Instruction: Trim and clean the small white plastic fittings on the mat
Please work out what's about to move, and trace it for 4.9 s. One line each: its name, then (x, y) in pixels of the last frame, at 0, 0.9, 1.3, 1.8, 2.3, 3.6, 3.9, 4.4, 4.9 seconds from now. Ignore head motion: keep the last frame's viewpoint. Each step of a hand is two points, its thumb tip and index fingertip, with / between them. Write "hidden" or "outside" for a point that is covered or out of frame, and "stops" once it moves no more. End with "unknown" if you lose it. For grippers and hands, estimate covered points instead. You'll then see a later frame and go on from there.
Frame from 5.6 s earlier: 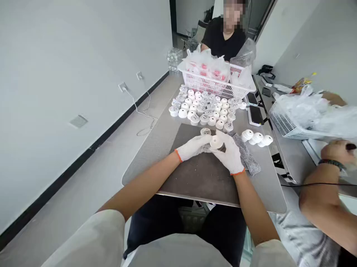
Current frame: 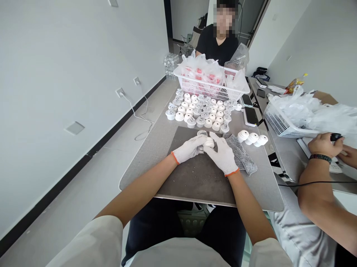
left hand: (208, 138)/(209, 141) (209, 141)/(212, 134) (209, 143)/(213, 132) (211, 142)/(213, 139) (211, 143)/(207, 141) (208, 141)/(211, 135) (205, 142)/(210, 134) stops
right hand: (343, 135)/(323, 123) (203, 148)/(201, 140) (207, 150)/(212, 132) (206, 154)/(212, 131) (206, 149)/(210, 133) (215, 143)/(214, 132) (209, 147)/(207, 137) (205, 148)/(210, 135) (206, 148)/(209, 137)

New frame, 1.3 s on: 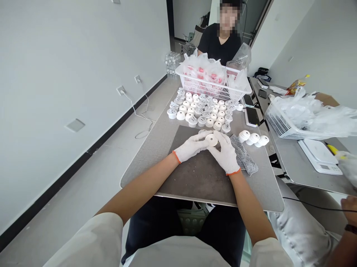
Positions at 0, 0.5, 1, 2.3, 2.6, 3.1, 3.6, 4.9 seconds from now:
left hand: (211, 142)/(215, 132) (213, 141)/(215, 139) (213, 143)/(209, 141) (210, 140)/(213, 135) stops
right hand: (209, 150)/(214, 131) (207, 153)/(214, 131) (208, 148)/(212, 133) (217, 142)/(215, 132) (211, 146)/(209, 137) (207, 148)/(211, 135) (208, 148)/(210, 136) (222, 138)/(217, 133)

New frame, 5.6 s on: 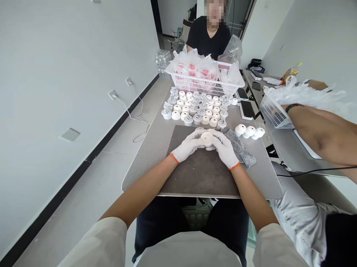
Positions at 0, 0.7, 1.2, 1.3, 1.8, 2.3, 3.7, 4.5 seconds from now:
right hand: (210, 138)/(207, 132) (207, 144)/(209, 129) (206, 142)/(209, 129) (207, 142)/(209, 129) (208, 140)/(210, 129) (209, 141)/(209, 129) (205, 143)/(212, 131) (218, 132)/(205, 142)

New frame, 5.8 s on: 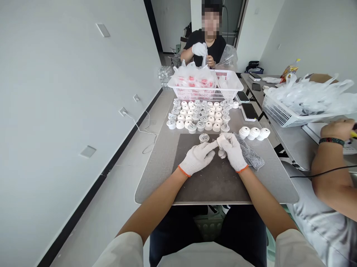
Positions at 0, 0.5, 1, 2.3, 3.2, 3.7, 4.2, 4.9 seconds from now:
white round plastic fitting with centre hole: (222, 141) (220, 143) (216, 143) (213, 144) (212, 144) (212, 151) (217, 144) (218, 145)
left hand: (212, 152)/(218, 141) (214, 153)/(216, 145) (210, 142)/(213, 140) (211, 142)/(216, 142) (209, 140)/(213, 140) (210, 142)/(212, 141) (213, 143)/(215, 141) (217, 149)/(213, 150)
right hand: (222, 139)/(215, 139) (217, 145)/(220, 134) (214, 149)/(215, 134) (210, 150)/(215, 134) (210, 145)/(212, 137) (209, 156)/(206, 140) (210, 150)/(216, 135) (214, 145)/(217, 133)

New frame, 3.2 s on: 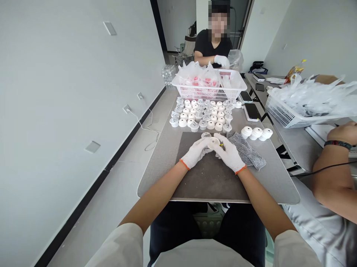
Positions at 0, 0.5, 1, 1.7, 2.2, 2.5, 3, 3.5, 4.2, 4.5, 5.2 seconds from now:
white round plastic fitting with centre hole: (214, 142) (214, 149) (219, 143) (220, 144) (222, 142) (214, 144) (214, 144) (213, 145) (217, 143) (218, 143) (214, 144)
white plastic fitting with grey top: (206, 136) (206, 136) (206, 136) (206, 136) (206, 137) (206, 138) (205, 136) (205, 145) (211, 142) (211, 142) hidden
left hand: (211, 139)/(215, 139) (212, 141)/(214, 139) (215, 142)/(217, 140) (219, 148)/(215, 148) (210, 142)/(207, 134) (207, 144)/(205, 133) (207, 136)/(199, 141) (210, 143)/(205, 148) (213, 143)/(209, 148) (211, 139)/(209, 149) (211, 140)/(209, 149)
right hand: (212, 144)/(214, 135) (210, 155)/(208, 138) (212, 148)/(218, 134) (216, 144)/(219, 132) (215, 143)/(222, 135) (213, 148)/(213, 140) (212, 147)/(214, 136) (211, 150)/(213, 139) (219, 137)/(216, 151) (221, 135)/(215, 153) (213, 148)/(213, 149)

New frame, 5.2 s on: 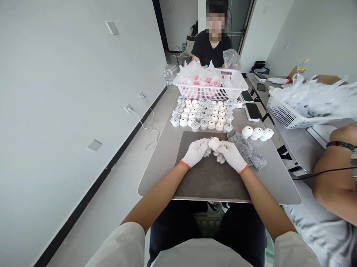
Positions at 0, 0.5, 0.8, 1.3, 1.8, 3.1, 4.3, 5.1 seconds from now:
left hand: (212, 139)/(210, 148) (212, 140)/(210, 149) (213, 140)/(210, 150) (213, 141)/(211, 150) (213, 144)/(212, 138) (216, 151)/(217, 143) (208, 137)/(212, 136) (213, 141)/(210, 132)
right hand: (213, 147)/(214, 149) (213, 149)/(212, 148) (214, 150)/(213, 147) (215, 151)/(214, 148) (218, 144)/(217, 141) (212, 152)/(215, 151) (212, 147)/(214, 148) (211, 150)/(214, 133)

